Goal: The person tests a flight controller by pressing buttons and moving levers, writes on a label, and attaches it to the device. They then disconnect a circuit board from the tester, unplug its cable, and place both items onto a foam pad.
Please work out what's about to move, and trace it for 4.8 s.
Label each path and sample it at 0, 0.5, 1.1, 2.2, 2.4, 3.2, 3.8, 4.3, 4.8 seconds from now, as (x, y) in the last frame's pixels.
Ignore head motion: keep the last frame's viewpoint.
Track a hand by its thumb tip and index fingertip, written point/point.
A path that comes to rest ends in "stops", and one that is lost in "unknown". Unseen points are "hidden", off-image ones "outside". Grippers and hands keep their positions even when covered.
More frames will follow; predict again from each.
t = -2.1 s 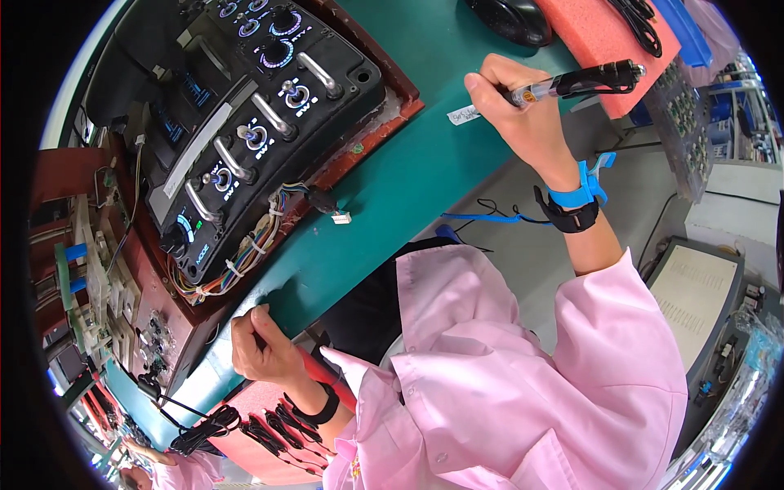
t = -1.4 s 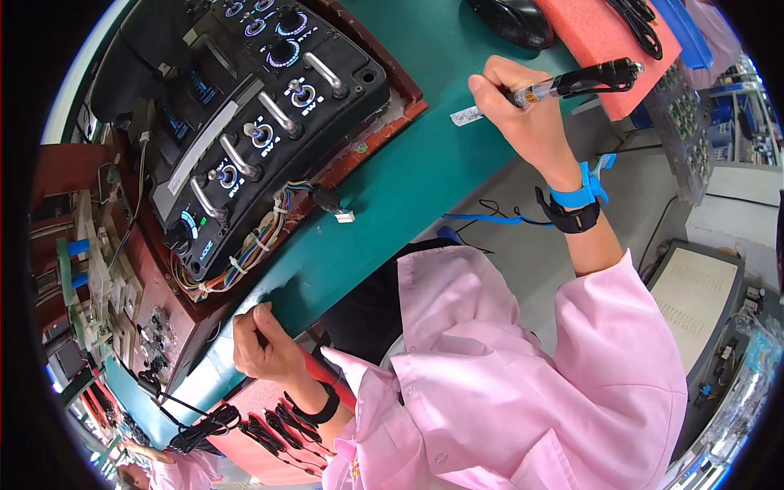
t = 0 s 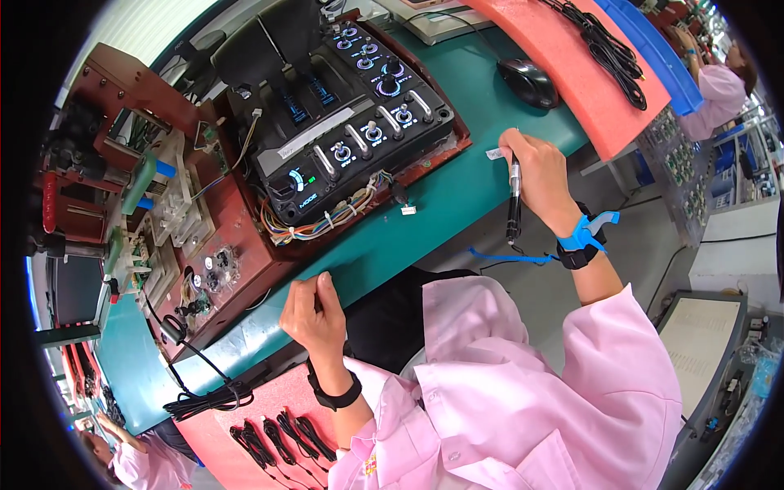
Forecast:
black and silver pen: (514, 196) (516, 187) (452, 315) (333, 374) (344, 391) outside (341, 404) (386, 375) (302, 393)
small white label: (495, 153) (492, 149) hidden hidden hidden outside (233, 412) (272, 364) (236, 376)
green circuit board with black cable: hidden hidden (138, 287) (105, 295) (94, 310) (130, 267) (128, 262) (234, 349) (246, 356)
left hand: (319, 274)/(321, 284) (320, 268)/(322, 279) (169, 382)/(174, 392) unknown
right hand: (510, 149)/(513, 149) (506, 144)/(512, 144) (382, 276)/(385, 280) (286, 417)/(290, 414) (285, 433)/(288, 429) (159, 486)/(163, 455) (294, 437)/(299, 430) (282, 350)/(283, 348) (244, 358)/(239, 344)

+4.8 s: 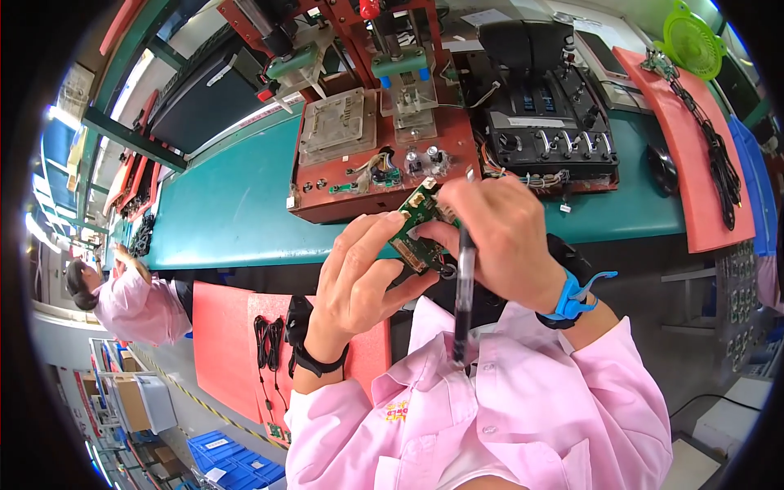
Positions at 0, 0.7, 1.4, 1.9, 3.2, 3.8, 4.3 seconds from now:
black and silver pen: (466, 272) (502, 272) (530, 296) (537, 278) hidden hidden hidden
small white label: (414, 233) (424, 224) (434, 215) (451, 223) hidden hidden hidden
green circuit board with black cable: (419, 229) (423, 229) (426, 218) (455, 225) (455, 242) (463, 245) (467, 236)
left hand: (427, 268)/(394, 259) (422, 276)/(421, 248) (445, 260)/(420, 231) (460, 277)/(405, 217) (437, 322)/(373, 290) (446, 322)/(382, 291) (465, 312)/(413, 273)
right hand: (432, 224)/(447, 208) (438, 234)/(454, 219) (469, 277)/(455, 275) (471, 279)/(462, 278) (474, 288)/(457, 299) (488, 288)/(467, 292) (495, 266)/(479, 255)

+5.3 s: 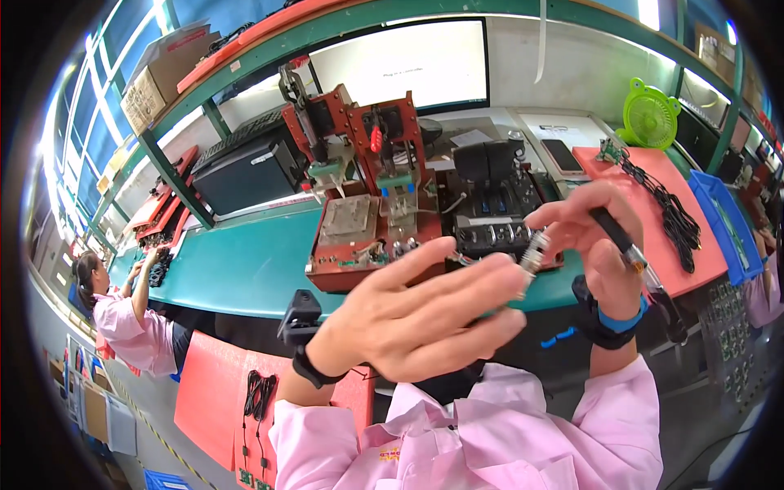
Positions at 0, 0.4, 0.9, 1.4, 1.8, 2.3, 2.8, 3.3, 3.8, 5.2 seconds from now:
black and silver pen: (637, 260) (589, 413) (717, 183) outside hidden hidden hidden hidden (631, 133) (592, 217)
small white label: hidden (528, 367) (669, 151) hidden hidden hidden hidden hidden hidden hidden
green circuit board with black cable: (533, 257) (517, 363) (660, 162) outside outside outside hidden hidden hidden hidden
left hand: (477, 345)/(487, 291) (483, 398)/(495, 316) (429, 399)/(446, 349) (216, 30)/(223, 6) outside (277, 23)/(282, 15) (278, 28)/(289, 25) (269, 37)/(274, 35) unknown
right hand: (576, 258)/(557, 228) (539, 361)/(541, 323) (678, 118)/(673, 103) outside outside outside outside outside (645, 132)/(630, 114) (588, 228)/(582, 227)

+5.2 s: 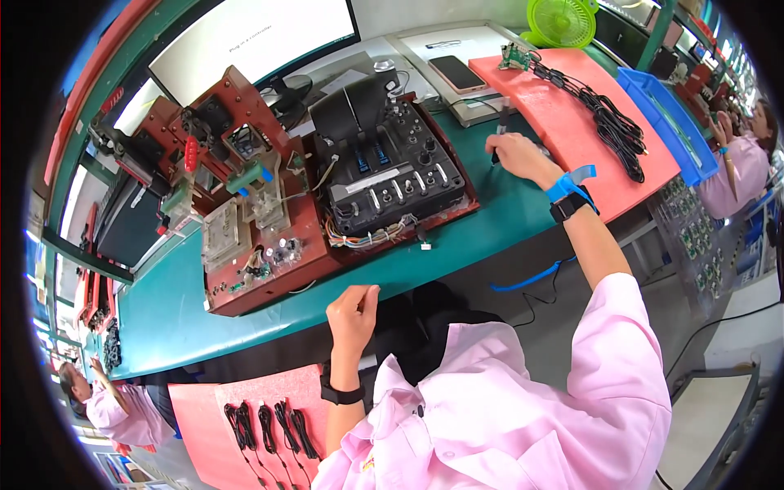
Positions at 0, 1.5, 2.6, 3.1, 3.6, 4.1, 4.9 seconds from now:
black and silver pen: (500, 135) (458, 131) (458, 131) hidden hidden hidden hidden
green circuit board with black cable: (517, 58) (523, 62) hidden (253, 333) (262, 339) (194, 249) (218, 227)
left hand: (371, 290)/(371, 293) (367, 293)/(371, 299) (305, 297)/(311, 300) (271, 361)/(233, 307) (277, 379)/(242, 322) (204, 274)/(189, 239) (204, 252)/(208, 238)
right hand: (498, 148)/(491, 149) (576, 107)/(577, 103) unknown

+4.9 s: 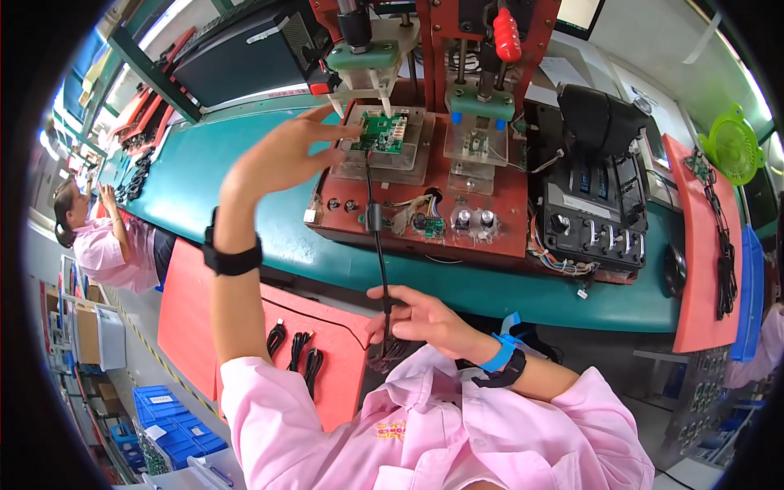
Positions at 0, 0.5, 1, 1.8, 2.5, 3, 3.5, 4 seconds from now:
green circuit board with black cable: (380, 132) (370, 139) (373, 143) (373, 157) (373, 155) (365, 157) (365, 147) (373, 152)
right hand: (393, 332)/(370, 298) (402, 345)/(391, 337) (408, 348)/(409, 343) (386, 347)/(377, 330) (356, 350)/(350, 333) (364, 313)/(350, 305) (390, 274)/(390, 277) (388, 286)/(389, 288)

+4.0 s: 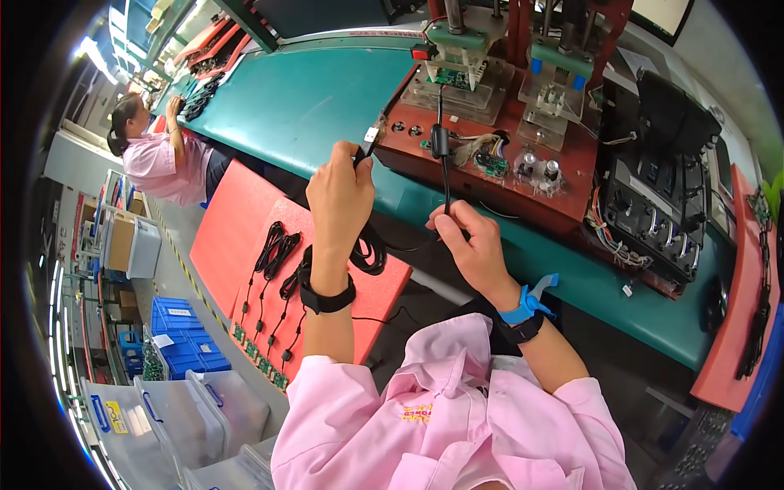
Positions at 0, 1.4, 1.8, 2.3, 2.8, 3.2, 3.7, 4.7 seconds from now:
left hand: (364, 160)/(353, 155) (390, 121)/(391, 110) (373, 110)/(369, 108) (368, 114)/(370, 108) (377, 137)/(393, 114) (387, 147)/(402, 120) (397, 142)/(432, 116) (480, 162)/(469, 145)
right hand: (439, 219)/(440, 224) (400, 123)/(407, 118) (385, 119)/(395, 119) (388, 124)/(399, 119) (390, 144)/(398, 135) (402, 154)/(412, 139) (417, 213)/(429, 169) (498, 282)/(498, 266)

